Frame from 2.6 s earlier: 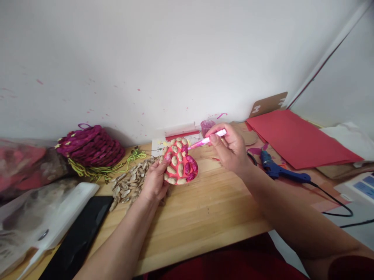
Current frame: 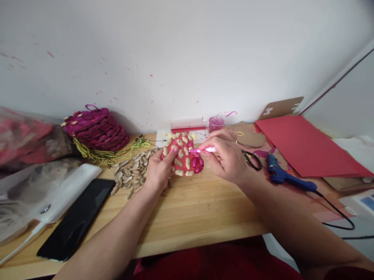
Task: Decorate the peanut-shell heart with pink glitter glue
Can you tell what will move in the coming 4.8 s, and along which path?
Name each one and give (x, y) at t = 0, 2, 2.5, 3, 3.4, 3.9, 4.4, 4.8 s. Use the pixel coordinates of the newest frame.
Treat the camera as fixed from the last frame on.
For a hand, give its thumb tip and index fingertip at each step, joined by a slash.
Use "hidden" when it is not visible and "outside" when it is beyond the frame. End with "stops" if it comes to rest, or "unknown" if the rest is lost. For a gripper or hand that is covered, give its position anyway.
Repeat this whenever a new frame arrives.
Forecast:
white and pink glue brush: (202, 150) hidden hidden (201, 137) (216, 136) (213, 142) (216, 140) (213, 142)

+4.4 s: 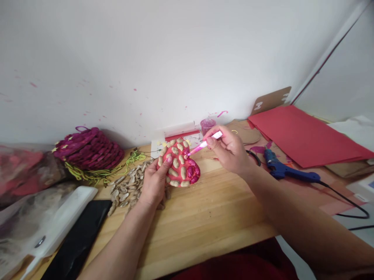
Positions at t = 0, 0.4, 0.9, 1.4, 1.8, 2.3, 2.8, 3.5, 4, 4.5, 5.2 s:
white and pink glue brush: (205, 144) (202, 146) (205, 145) (204, 144) (203, 146) (201, 149) (197, 152) (200, 149) (199, 150) (198, 151) (197, 153)
left hand: (173, 157)/(172, 158) (175, 158)/(172, 158) (176, 158)/(174, 158) (176, 158)/(174, 157) (175, 157)/(174, 158) (175, 157)/(173, 157) (174, 157)/(172, 160) (174, 156)/(173, 158) (176, 158)/(174, 161) (178, 160)/(174, 166) (176, 162)/(173, 169)
right hand: (204, 138)/(205, 142) (204, 139)/(204, 142) (204, 139)/(205, 142) (205, 139)/(206, 142) (204, 141)/(204, 144) (203, 145)/(203, 148) (199, 149)/(198, 153) (201, 144)/(202, 147) (200, 146)/(200, 148) (199, 147)/(199, 150) (199, 149)/(199, 151)

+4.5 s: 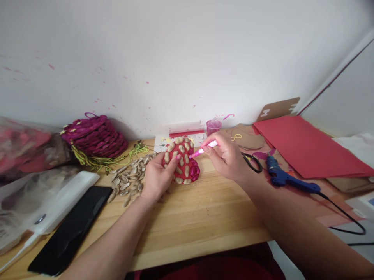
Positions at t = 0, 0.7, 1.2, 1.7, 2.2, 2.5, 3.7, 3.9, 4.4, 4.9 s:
white and pink glue brush: (203, 149) (202, 151) (222, 117) (214, 122) (223, 117) (203, 146) (202, 151) stops
right hand: (206, 145)/(205, 148) (205, 147)/(204, 150) (223, 110)/(223, 114) (210, 122)/(214, 124) (224, 111)/(224, 117) (204, 139)/(205, 145) (203, 147)/(203, 151) (203, 147)/(202, 150) (202, 149)/(202, 153) (202, 150)/(201, 153)

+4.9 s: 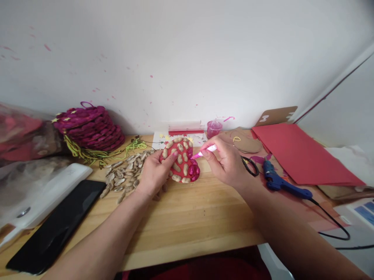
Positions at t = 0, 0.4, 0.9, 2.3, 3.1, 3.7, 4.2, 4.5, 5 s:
white and pink glue brush: (203, 152) (209, 146) (208, 146) (215, 142) (216, 140) (217, 138) (216, 138) (219, 137) (212, 143)
left hand: (179, 152)/(175, 157) (183, 153)/(178, 159) (182, 154)/(178, 160) (186, 156)/(182, 158) (186, 156)/(182, 159) (186, 156)/(181, 156) (186, 156)/(182, 156) (186, 157)/(181, 157) (187, 159)/(181, 162)
right hand: (204, 150)/(203, 153) (211, 141)/(210, 145) (210, 143)/(209, 146) (219, 136)/(216, 140) (222, 134)/(218, 138) (222, 132)/(217, 136) (220, 132)/(218, 136) (222, 133)/(219, 136) (215, 141)/(214, 143)

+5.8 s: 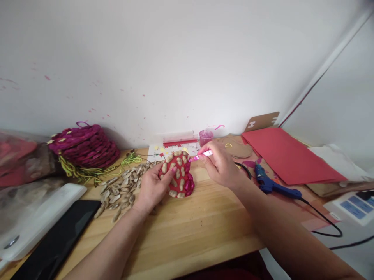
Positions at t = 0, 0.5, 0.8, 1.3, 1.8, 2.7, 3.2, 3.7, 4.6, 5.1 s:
white and pink glue brush: (200, 156) (210, 129) (208, 131) (218, 125) (199, 150) (199, 151) (200, 151) (199, 153) (197, 156) (197, 156)
right hand: (201, 155)/(200, 156) (207, 127)/(210, 130) (202, 133)/(207, 134) (218, 120)/(217, 126) (199, 147)/(199, 148) (198, 150)/(197, 151) (200, 150)/(199, 151) (199, 151)/(198, 153) (197, 154)/(196, 157) (196, 154)/(195, 157)

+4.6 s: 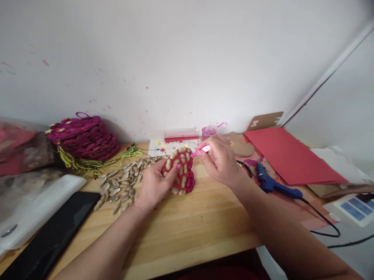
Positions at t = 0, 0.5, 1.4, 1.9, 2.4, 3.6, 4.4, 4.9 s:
white and pink glue brush: (200, 152) (200, 151) (204, 148) (207, 144) (208, 143) (206, 145) (213, 139) (212, 140)
left hand: (180, 165)/(176, 172) (180, 166)/(176, 173) (179, 166)/(175, 173) (180, 165)/(175, 171) (180, 165)/(174, 170) (180, 165)/(173, 170) (178, 161)/(175, 164) (177, 162)/(175, 164)
right hand: (200, 149)/(199, 152) (200, 150)/(198, 152) (205, 143)/(204, 146) (208, 137)/(208, 141) (209, 136)/(209, 141) (207, 138)/(207, 142) (218, 130)/(218, 138) (218, 130)/(218, 138)

